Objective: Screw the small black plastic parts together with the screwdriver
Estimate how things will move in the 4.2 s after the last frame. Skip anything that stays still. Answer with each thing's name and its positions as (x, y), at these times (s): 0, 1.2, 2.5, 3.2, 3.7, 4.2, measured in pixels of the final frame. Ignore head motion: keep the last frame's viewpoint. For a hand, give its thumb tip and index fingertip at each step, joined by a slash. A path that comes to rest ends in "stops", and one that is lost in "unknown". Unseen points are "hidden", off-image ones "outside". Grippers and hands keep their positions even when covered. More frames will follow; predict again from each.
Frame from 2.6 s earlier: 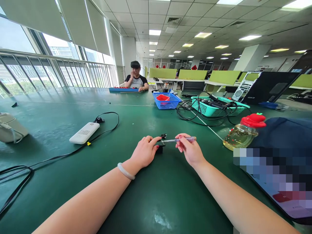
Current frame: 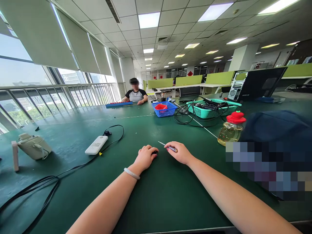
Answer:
black plastic housing block: (155, 153) (91, 168) stops

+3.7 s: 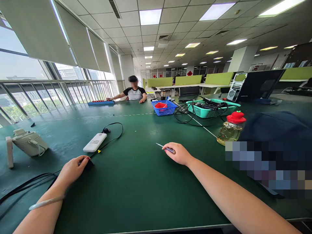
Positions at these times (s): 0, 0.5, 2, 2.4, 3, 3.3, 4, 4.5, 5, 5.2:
small black plastic insert: hidden hidden hidden (82, 161) (83, 163) (81, 155) (93, 160) stops
left hand: (89, 157)/(90, 160) (88, 157)/(90, 161) (90, 160)/(91, 161) (82, 159)/(81, 161) (85, 164)/(81, 166) (79, 156)/(80, 157) (95, 161)/(95, 157) stops

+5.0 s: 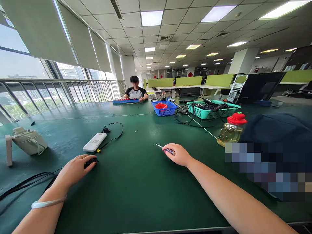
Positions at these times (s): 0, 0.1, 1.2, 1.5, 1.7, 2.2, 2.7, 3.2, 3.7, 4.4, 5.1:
silver screwdriver: (167, 149) (166, 149) (167, 149) (167, 149) (167, 148) (167, 144) (171, 147) (169, 151) (168, 153) (167, 158) (167, 158)
black plastic housing block: (90, 163) (90, 163) (89, 163) (90, 163) (91, 163) (151, 152) (157, 150) stops
small black plastic insert: (94, 160) (93, 160) (93, 160) (93, 161) (94, 160) (128, 153) (158, 147) stops
left hand: (96, 162)/(96, 157) (96, 162)/(96, 158) (95, 164)/(93, 160) (94, 163)/(92, 160) (95, 162)/(94, 159) (153, 154)/(153, 149) (158, 152)/(158, 143) (157, 152)/(158, 146) stops
right hand: (166, 152)/(162, 151) (166, 152)/(162, 152) (166, 152)/(162, 152) (166, 152)/(162, 152) (166, 151)/(162, 151) (166, 149)/(162, 144) (167, 145)/(167, 149) (167, 150)/(165, 153) (167, 154)/(164, 157) (162, 157)/(165, 161) (161, 157)/(166, 161)

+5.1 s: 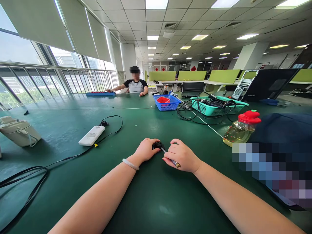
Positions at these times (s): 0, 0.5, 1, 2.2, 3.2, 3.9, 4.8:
silver screwdriver: (170, 157) (167, 160) (170, 157) (172, 154) (173, 139) (172, 146) (169, 152)
small black plastic insert: (159, 144) (159, 144) (159, 143) (160, 144) (162, 137) stops
left hand: (159, 149)/(160, 142) (158, 149)/(160, 142) (159, 149)/(160, 142) (158, 149)/(160, 142) (159, 151)/(159, 136) (159, 152)/(162, 140) (160, 153)/(162, 140)
right hand: (164, 156)/(169, 160) (162, 159)/(168, 163) (165, 156)/(168, 160) (166, 153)/(167, 157) (171, 142)/(168, 140) (171, 146)/(170, 148) (167, 153)/(166, 156)

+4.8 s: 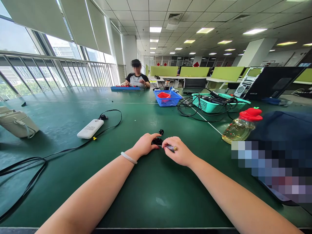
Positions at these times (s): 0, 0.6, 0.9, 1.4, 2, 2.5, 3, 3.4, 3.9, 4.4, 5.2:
silver screwdriver: (167, 147) (170, 142) (171, 138) (170, 135) (170, 136) (176, 134) (175, 134) (173, 134) stops
black plastic housing block: (156, 142) (157, 142) (158, 141) (158, 141) (155, 140) (157, 144) (156, 143) (111, 148) (88, 150) stops
small black plastic insert: (161, 132) (161, 132) (161, 132) (161, 132) (159, 133) (159, 140) (135, 140) (113, 140) (83, 139) (85, 145) hidden
left hand: (158, 148)/(160, 136) (159, 146)/(162, 136) (156, 139)/(161, 132) (152, 137)/(153, 137) (157, 142)/(156, 137) (163, 145)/(160, 140) (158, 144)/(156, 142) (113, 148)/(112, 147) (85, 140)/(83, 136) (86, 145)/(88, 143) (89, 144)/(87, 142)
right hand: (166, 148)/(164, 151) (167, 141)/(166, 144) (169, 138)/(168, 139) (169, 138)/(166, 134) (170, 138)/(166, 135) (177, 132)/(172, 133) (176, 133)/(171, 134) (175, 134)/(169, 135) (174, 135)/(169, 136) stops

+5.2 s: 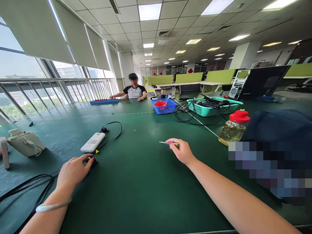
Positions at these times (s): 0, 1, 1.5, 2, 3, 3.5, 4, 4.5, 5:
left hand: (92, 158)/(90, 156) (94, 158)/(91, 155) (90, 157)/(90, 156) (94, 157)/(91, 158) (97, 160)/(95, 159) (89, 177)/(88, 163) (74, 189)/(79, 179) unknown

